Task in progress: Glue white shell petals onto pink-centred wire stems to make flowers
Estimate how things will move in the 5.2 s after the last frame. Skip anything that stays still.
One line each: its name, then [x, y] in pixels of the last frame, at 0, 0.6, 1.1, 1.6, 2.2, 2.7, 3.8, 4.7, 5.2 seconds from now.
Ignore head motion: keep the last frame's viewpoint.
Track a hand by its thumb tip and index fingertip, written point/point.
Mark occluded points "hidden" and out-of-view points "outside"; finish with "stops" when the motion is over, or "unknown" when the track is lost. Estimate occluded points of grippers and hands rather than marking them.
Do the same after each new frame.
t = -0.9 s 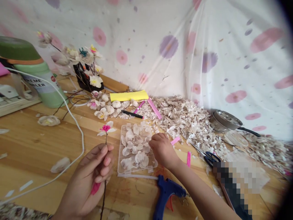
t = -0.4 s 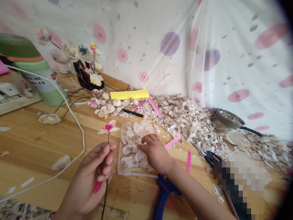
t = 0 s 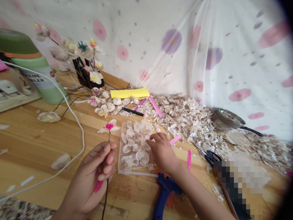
wire stem flower with pink centre: [109, 134] [111, 135] [112, 135] [128, 139] [134, 136] [140, 135] [146, 140] [147, 142] [149, 143]
white shell petal: hidden hidden hidden [140, 145] [141, 142] [158, 131] hidden hidden hidden
left hand: [115, 150]/[114, 149] [117, 151]/[116, 148] [118, 150]/[118, 149] [133, 150]/[132, 151] [141, 144]/[139, 145] [146, 141]/[143, 142] [151, 147]/[149, 150] [152, 150]/[150, 153] [153, 150]/[151, 154]
right hand: [152, 147]/[147, 148] [144, 155]/[146, 160] [145, 152]/[144, 159] [144, 144]/[141, 150] [146, 138]/[145, 142] [159, 131]/[158, 133] [152, 136]/[149, 143] [152, 137]/[149, 144] [154, 137]/[151, 145]

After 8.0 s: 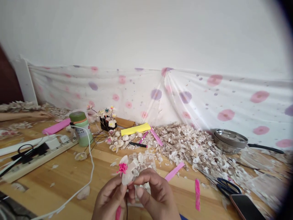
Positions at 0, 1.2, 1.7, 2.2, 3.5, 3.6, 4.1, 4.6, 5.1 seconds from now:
right hand: [137, 191]/[135, 185] [154, 180]/[150, 183] [147, 181]/[147, 183] [148, 166]/[147, 169] [148, 178]/[146, 173] [149, 180]/[147, 175] [150, 178]/[148, 181] [149, 175]/[148, 180] [148, 174]/[146, 179]

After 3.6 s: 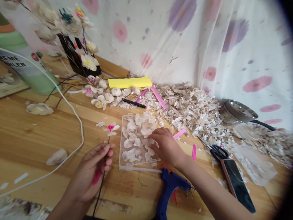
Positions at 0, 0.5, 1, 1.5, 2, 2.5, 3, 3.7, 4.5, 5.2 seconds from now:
wire stem flower with pink centre: [109, 136] [110, 136] [109, 136] [109, 136] [115, 137] [154, 167] [168, 182] [168, 180] [169, 180] [174, 184]
white shell petal: hidden hidden hidden hidden [162, 147] [163, 194] [177, 209] [167, 188] [177, 201] [182, 179]
left hand: [111, 149]/[114, 146] [112, 150]/[114, 146] [114, 149]/[114, 146] [114, 150]/[114, 146] [120, 151]/[119, 148] [152, 184]/[152, 187] [172, 207]/[168, 210] [171, 210]/[162, 197] [172, 206]/[164, 196] [177, 206]/[169, 207]
right hand: [150, 146]/[147, 141] [151, 145]/[149, 147] [150, 141]/[149, 145] [148, 139]/[145, 144] [164, 144]/[162, 146] [162, 186]/[163, 196] [178, 200]/[176, 206] [165, 202]/[165, 196] [177, 196]/[175, 206] [183, 180]/[184, 187]

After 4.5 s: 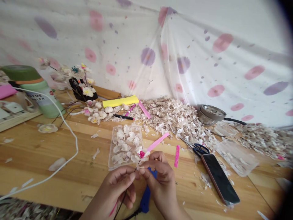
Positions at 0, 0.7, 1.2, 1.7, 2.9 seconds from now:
white shell petal: [140, 169] [146, 158] [147, 156] stops
left hand: [137, 173]/[138, 176] [140, 172]/[140, 181] [140, 172]/[141, 179] [142, 172]/[143, 177] [143, 175]/[144, 175]
right hand: [141, 168]/[138, 172] [147, 158]/[147, 163] [148, 157]/[148, 163] [149, 158]/[148, 162] [147, 159]/[146, 167]

